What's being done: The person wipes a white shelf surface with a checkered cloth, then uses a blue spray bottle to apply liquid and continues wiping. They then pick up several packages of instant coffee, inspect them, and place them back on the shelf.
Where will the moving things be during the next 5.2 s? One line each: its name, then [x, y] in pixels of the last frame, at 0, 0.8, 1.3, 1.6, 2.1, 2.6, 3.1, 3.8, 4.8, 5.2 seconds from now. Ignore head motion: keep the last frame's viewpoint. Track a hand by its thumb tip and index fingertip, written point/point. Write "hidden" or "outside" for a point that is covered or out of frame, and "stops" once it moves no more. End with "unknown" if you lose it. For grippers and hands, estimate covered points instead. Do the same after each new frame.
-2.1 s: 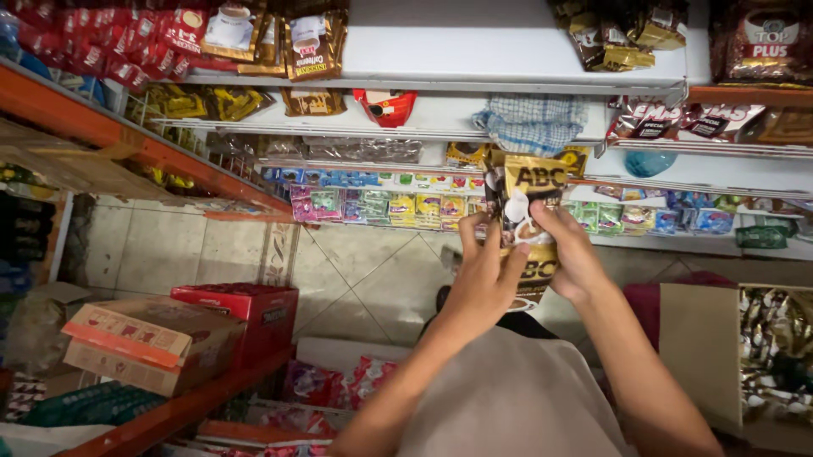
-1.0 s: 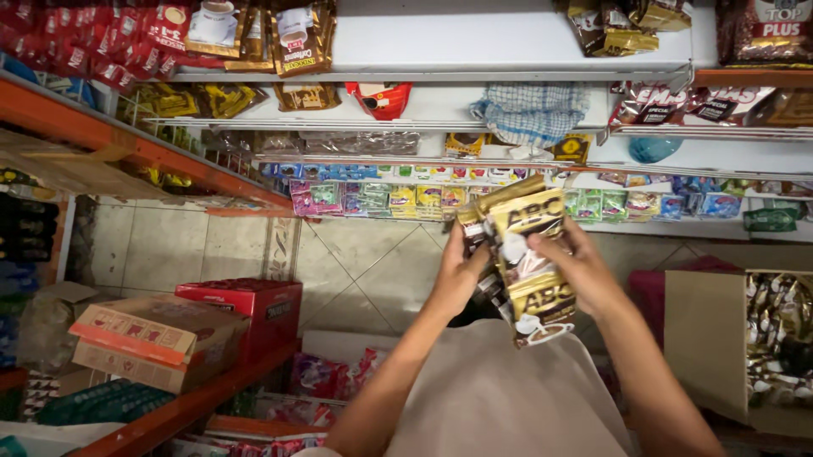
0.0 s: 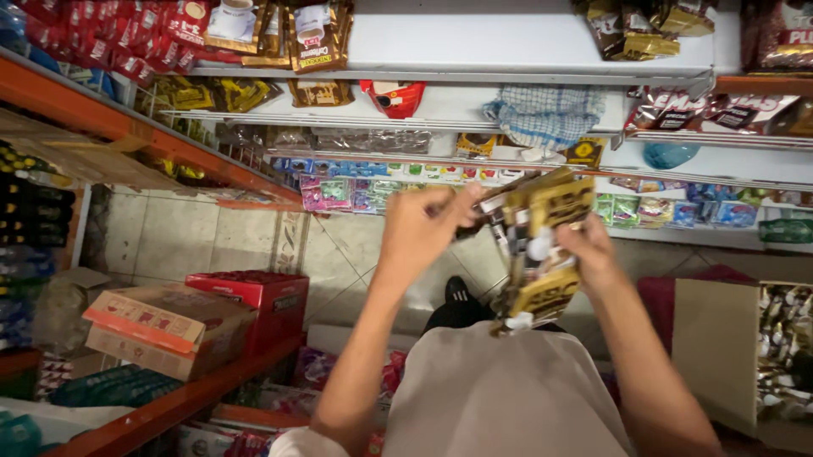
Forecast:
gold ABC coffee sachet strip: [540, 248] [543, 206] [534, 130] outside outside outside outside stops
gold ABC coffee sachet strip: [642, 25] [642, 25] [642, 25] [642, 25] [642, 25] [642, 25] [596, 44] [596, 73] [570, 74] [555, 80]
left hand: [479, 196]/[473, 202] [548, 229]/[532, 193] [545, 124]/[537, 99] outside outside outside [598, 131]/[604, 104] [564, 113]/[553, 97] [544, 53]/[537, 44] [545, 89]/[553, 83]
right hand: [557, 230]/[547, 201] [554, 176]/[564, 156] [521, 211]/[581, 110] [602, 121]/[648, 25] outside [619, 91]/[637, 61] [603, 28]/[634, 0] [610, 116]/[703, 37] [563, 143]/[622, 100] [562, 169]/[562, 122]

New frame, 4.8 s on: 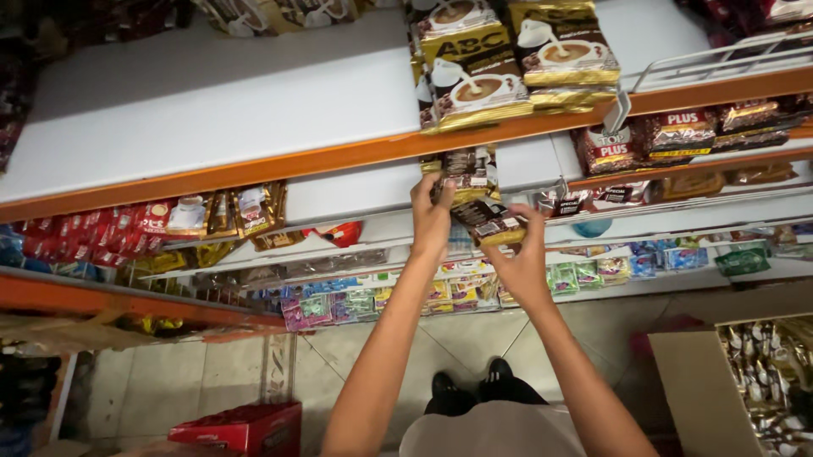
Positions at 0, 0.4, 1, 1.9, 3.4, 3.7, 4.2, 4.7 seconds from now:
gold ABC coffee sachet strip: [473, 193] [451, 206] [451, 259] [434, 230] [608, 288] [553, 353] [481, 307] [465, 332]
left hand: [450, 182]/[445, 175] [446, 215]/[452, 210] [446, 342]/[449, 338] [436, 290]/[422, 278] [489, 328]/[492, 314] [449, 295]/[462, 273] [457, 314]/[463, 299] [445, 303]/[457, 290]
right hand: [480, 246]/[513, 209] [480, 269]/[475, 230] [488, 230]/[490, 201] [484, 260]/[478, 233] [625, 295]/[569, 239] [616, 335]/[572, 286] [500, 279]/[518, 241] [498, 287]/[477, 296]

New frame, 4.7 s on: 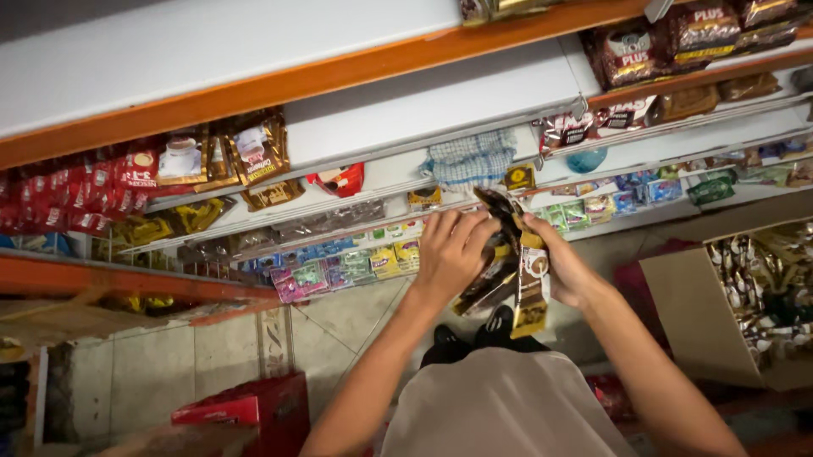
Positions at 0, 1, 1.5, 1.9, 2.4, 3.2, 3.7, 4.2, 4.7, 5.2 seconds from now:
gold ABC coffee sachet strip: [511, 260] [566, 265] [573, 239] [565, 235] [585, 241] [542, 265] [509, 233] [492, 206] [443, 254] [447, 269]
left hand: [481, 236]/[496, 219] [507, 249]/[505, 238] [545, 259]/[548, 242] [568, 254]/[549, 228] [473, 258]/[497, 270] [521, 303]/[536, 266] [508, 287]/[476, 249] [455, 244]/[460, 232] [399, 241]/[384, 214] [447, 256]/[417, 197]
right hand: [527, 217]/[503, 230] [580, 252]/[555, 246] [573, 217]/[577, 201] [565, 225]/[557, 219] [605, 235]/[581, 224] [550, 236]/[540, 228] [519, 210]/[521, 193] [497, 197]/[529, 176] [506, 288]/[490, 256] [461, 285]/[463, 244]

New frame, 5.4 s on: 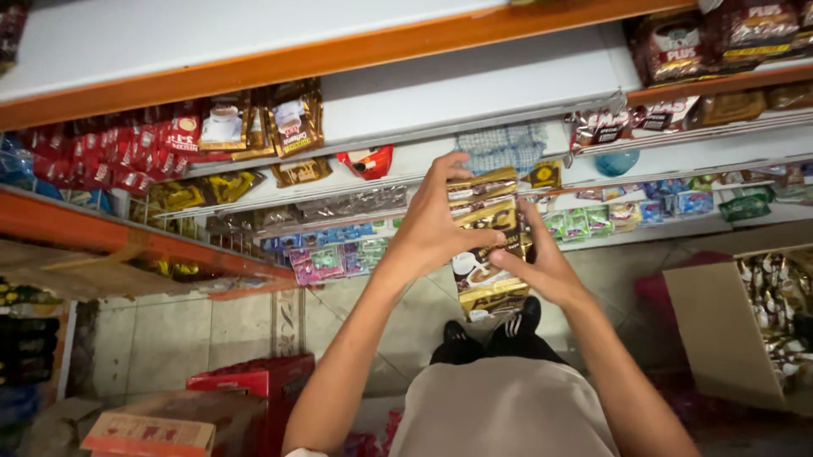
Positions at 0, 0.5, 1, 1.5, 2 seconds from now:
gold ABC coffee sachet strip: [489, 244] [485, 164] outside outside outside
left hand: [498, 241]/[462, 154] [471, 102]/[460, 84] outside outside outside
right hand: [496, 255]/[518, 205] [495, 130]/[501, 77] [497, 58]/[485, 38] [510, 38]/[506, 27] [508, 27]/[505, 35]

